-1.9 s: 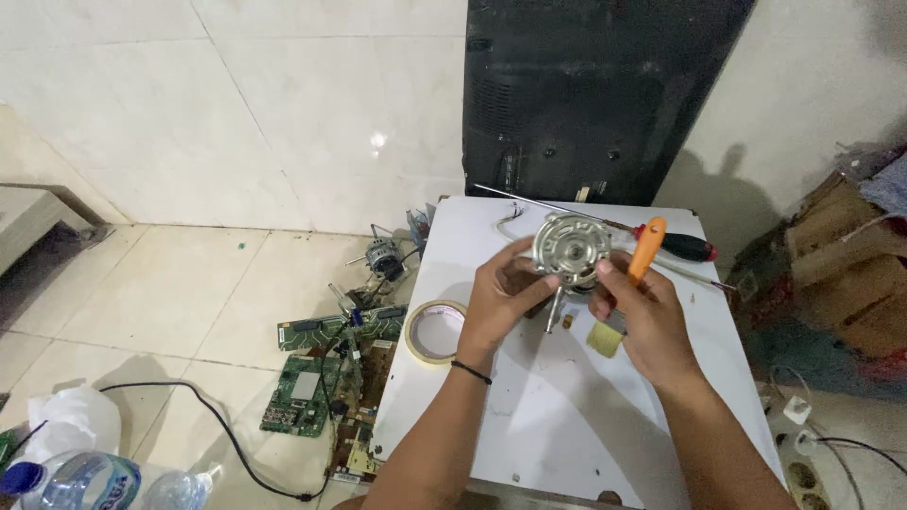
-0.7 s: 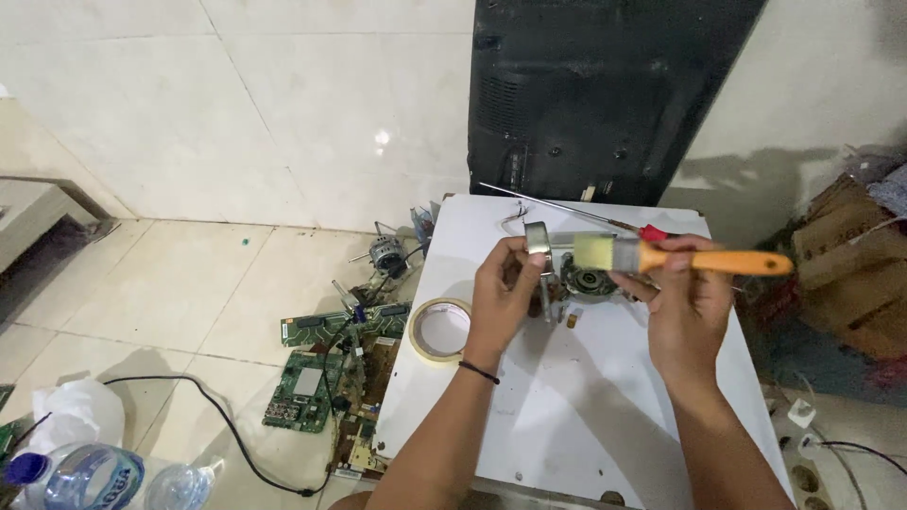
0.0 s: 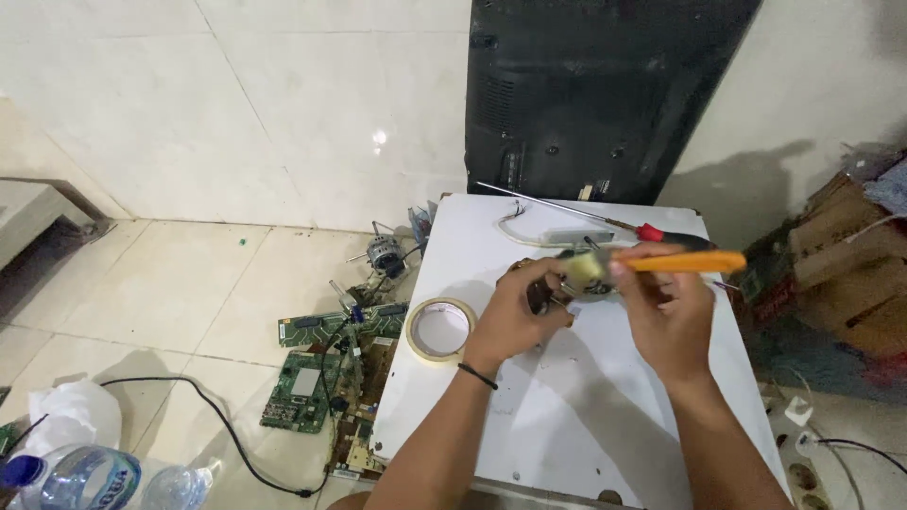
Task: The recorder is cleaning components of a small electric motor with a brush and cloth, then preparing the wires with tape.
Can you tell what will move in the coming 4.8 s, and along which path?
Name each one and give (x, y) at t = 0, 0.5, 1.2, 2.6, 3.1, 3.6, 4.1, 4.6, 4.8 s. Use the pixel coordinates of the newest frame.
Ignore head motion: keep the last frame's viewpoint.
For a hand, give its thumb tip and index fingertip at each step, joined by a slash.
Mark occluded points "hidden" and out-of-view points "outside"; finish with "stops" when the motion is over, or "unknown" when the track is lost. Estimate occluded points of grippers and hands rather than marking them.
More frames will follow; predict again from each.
round metal motor cover with mounting rod: (553, 283) (553, 288) (572, 276) (603, 341) stops
orange-handled paintbrush: (655, 264) (663, 257) (682, 248) (645, 255) (632, 270) (642, 265) (671, 254) (661, 264) (604, 279)
copper-wound motor stator: (524, 266) (524, 266) hidden (536, 280) (539, 269) (539, 266) (531, 254) (530, 254) (521, 255)
left hand: (566, 315)/(568, 270) (577, 310)/(571, 287) (571, 303)/(565, 283) (545, 308)/(527, 248) (550, 297)/(531, 234) (553, 296)/(532, 232) (558, 275)/(527, 226) (515, 244)/(523, 236) (523, 248)/(517, 233)
right hand: (624, 262)/(635, 251) (645, 257)/(654, 245) (646, 248)/(653, 236) (630, 252)/(626, 242) (616, 266)/(608, 259) (622, 259)/(613, 253) (650, 250)/(633, 245) (627, 262)/(615, 253) (602, 273)/(591, 269)

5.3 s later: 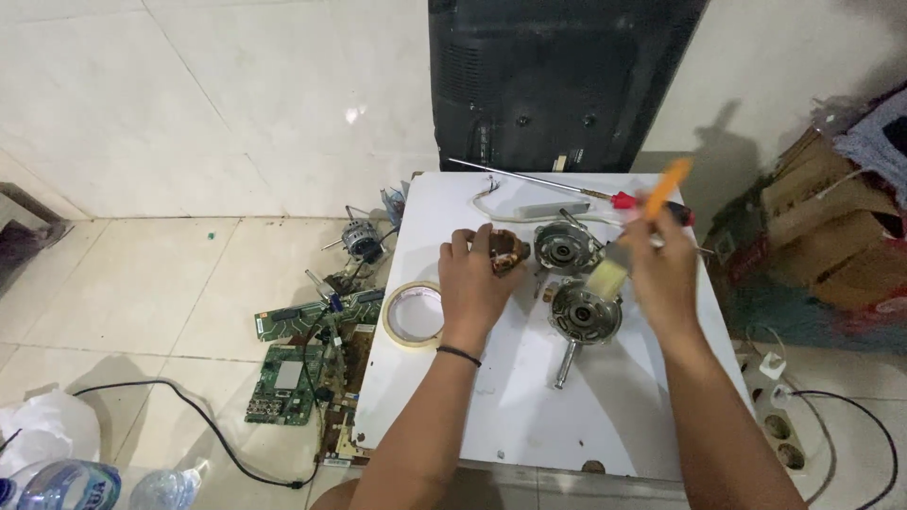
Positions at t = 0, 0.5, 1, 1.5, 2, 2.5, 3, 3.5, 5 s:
orange-handled paintbrush: (639, 227) (529, 291) (533, 298) (532, 306) stops
copper-wound motor stator: (503, 252) (493, 252) (483, 249) (489, 247) (482, 244) stops
white sheathed cable with wires: (588, 218) (588, 218) (588, 218) (597, 221) (601, 217) (500, 129) (559, 77) (636, 150) (636, 247)
left hand: (521, 269)/(487, 226) (506, 271)/(479, 223) (512, 269)/(478, 219) (499, 242)/(471, 217) (484, 236)/(461, 213) (483, 238)/(466, 216) (504, 235)/(483, 209) (511, 232)/(518, 224) (412, 304)/(402, 264)
right hand: (634, 214)/(633, 197) (518, 274)/(530, 236) (531, 254)/(537, 247) (529, 230)/(526, 226) (521, 219)/(514, 210) (512, 152)/(514, 142) (630, 40)/(644, 22) (741, 169)/(740, 159) (549, 246)/(554, 229)

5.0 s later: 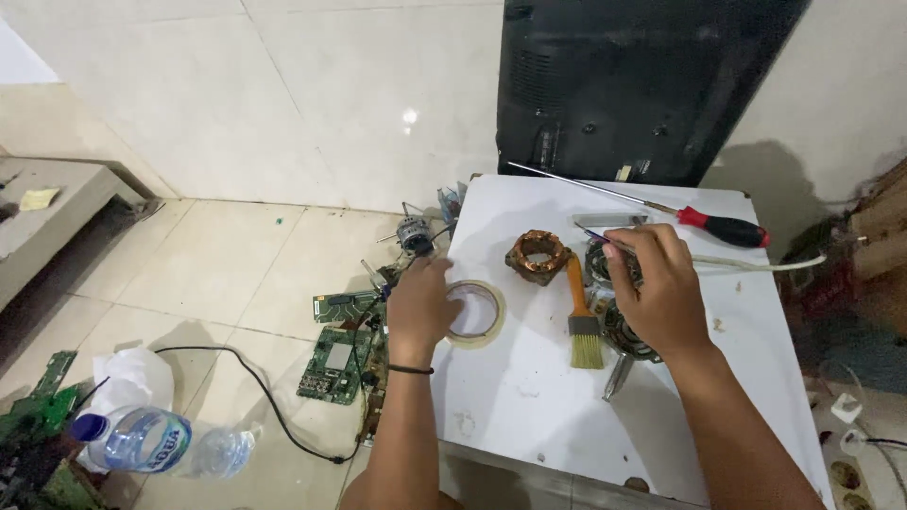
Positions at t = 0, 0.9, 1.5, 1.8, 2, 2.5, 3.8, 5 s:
white sheathed cable with wires: (704, 261) (707, 256) (712, 251) (709, 252) (717, 251) (707, 249) (707, 249) (681, 269)
roll of masking tape: (472, 312) (577, 238) (614, 232) (602, 226) (602, 229) (588, 250) (585, 255) (543, 331)
left hand: (460, 297)/(453, 258) (561, 238)/(554, 217) (575, 232)/(579, 208) (589, 243)/(596, 228) (588, 234)/(594, 224) (582, 237)/(581, 244) (576, 233)/(568, 249) (559, 305)/(572, 283)
right hand: (605, 252)/(613, 235) (594, 272)/(596, 224) (593, 265)/(609, 216) (606, 263)/(609, 218) (611, 255)/(609, 225) (611, 269)/(604, 251) (597, 277)/(600, 244) (570, 318)/(546, 278)

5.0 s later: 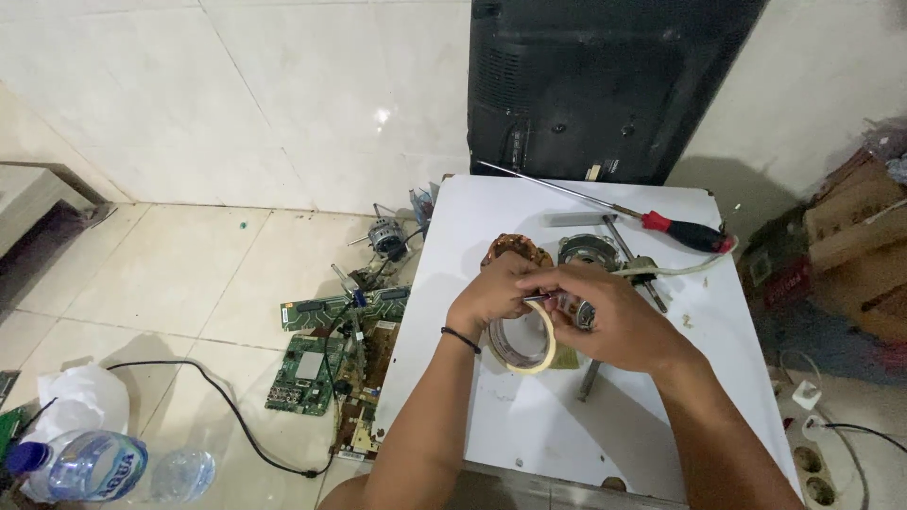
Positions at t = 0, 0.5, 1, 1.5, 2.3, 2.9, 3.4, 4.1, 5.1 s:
white sheathed cable with wires: (655, 271) (654, 274) (656, 275) (651, 272) (648, 278) (651, 281) (657, 274) (695, 274) (707, 281)
roll of masking tape: (522, 336) (523, 335) (526, 337) (526, 335) (524, 343) (529, 327) (532, 333) (557, 278) (568, 263)
left hand: (536, 308)/(548, 286) (536, 300)/(547, 295) (541, 297)/(547, 295) (547, 285)/(554, 296) (533, 302)/(534, 300) (540, 280)/(544, 286) (545, 269)/(544, 289) (576, 261)/(574, 245) (587, 281)/(588, 240)
right hand: (548, 322)/(523, 282) (548, 323)/(529, 269) (549, 327)/(524, 275) (550, 317)/(535, 271) (548, 319)/(536, 295) (554, 309)/(545, 285) (556, 300)/(548, 287) (599, 263)/(600, 246) (602, 254)/(604, 240)

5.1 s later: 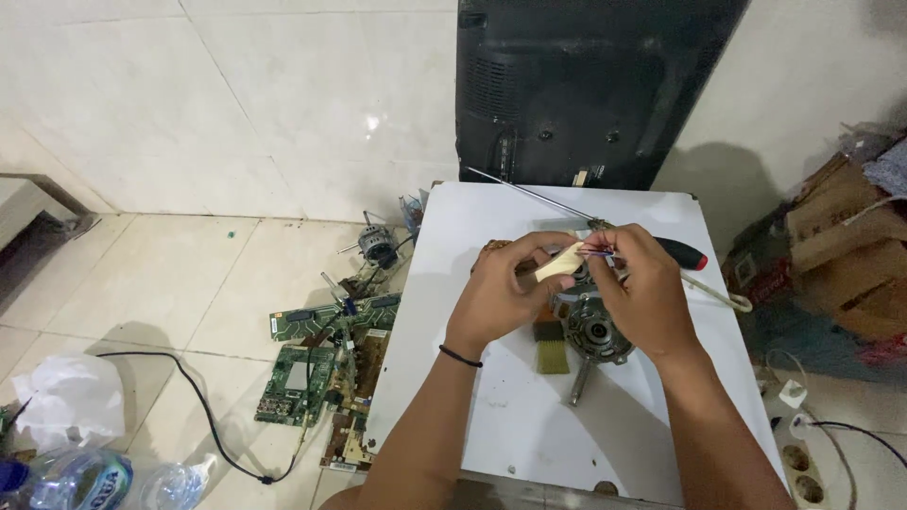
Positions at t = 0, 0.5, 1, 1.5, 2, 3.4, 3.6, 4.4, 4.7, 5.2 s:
white sheathed cable with wires: (692, 280) (684, 278) (682, 275) (691, 291) (733, 312) (698, 282) (696, 282) (702, 291) (709, 289) (713, 285)
roll of masking tape: (556, 265) (550, 264) (550, 260) (550, 262) (551, 274) (543, 265) (545, 264) (541, 268) (543, 266) (534, 272)
left hand: (574, 283)/(574, 242) (572, 279)/(566, 242) (566, 275)/(561, 235) (583, 280)/(563, 248) (572, 283)/(577, 253) (566, 265)/(563, 243) (565, 262)/(561, 251) (561, 265)/(560, 260) (558, 271)/(563, 256) (554, 263)/(554, 252)
right hand: (589, 256)/(591, 242) (583, 263)/(592, 250) (583, 275)/(595, 259) (600, 266)/(613, 254) (643, 232)/(650, 224) (582, 269)/(582, 261) (587, 266)/(587, 255) (578, 269)/(578, 248) (577, 270)/(576, 256) (570, 276)/(567, 251)

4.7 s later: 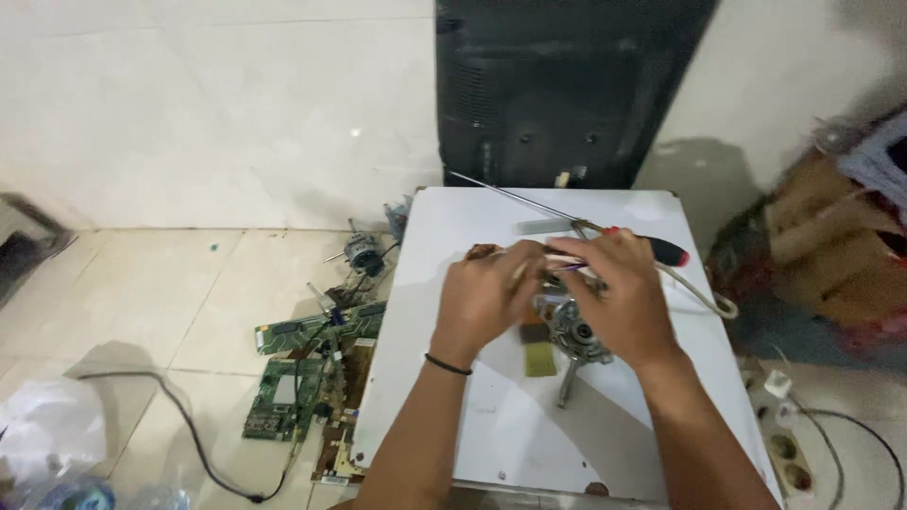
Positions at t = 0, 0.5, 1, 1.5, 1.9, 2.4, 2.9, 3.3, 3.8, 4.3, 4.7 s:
white sheathed cable with wires: (680, 280) (685, 276) (678, 277) (682, 269) (682, 274) (670, 271) (661, 262) (664, 271) (666, 277) (661, 273) (638, 272)
roll of masking tape: (522, 266) (513, 273) (518, 275) (519, 276) (510, 275) (508, 272) (508, 272) (511, 273) (511, 282) (513, 284) (476, 262)
left hand: (536, 270)/(540, 255) (531, 263)/(531, 252) (527, 280)/(537, 252) (537, 270)/(543, 247) (532, 256)/(527, 244) (533, 262)/(535, 254) (534, 260)/(535, 259) (534, 263)/(533, 260) (536, 277)/(536, 268) (535, 280)/(537, 266) (510, 260)/(511, 249)
right hand: (554, 269)/(553, 255) (548, 275)/(544, 251) (551, 275)/(549, 256) (553, 269)/(550, 260) (555, 270)/(549, 254) (551, 272)/(551, 264) (556, 266)/(550, 262) (550, 271)/(554, 250) (547, 278)/(555, 262) (549, 278)/(554, 267) (551, 293)/(535, 288)

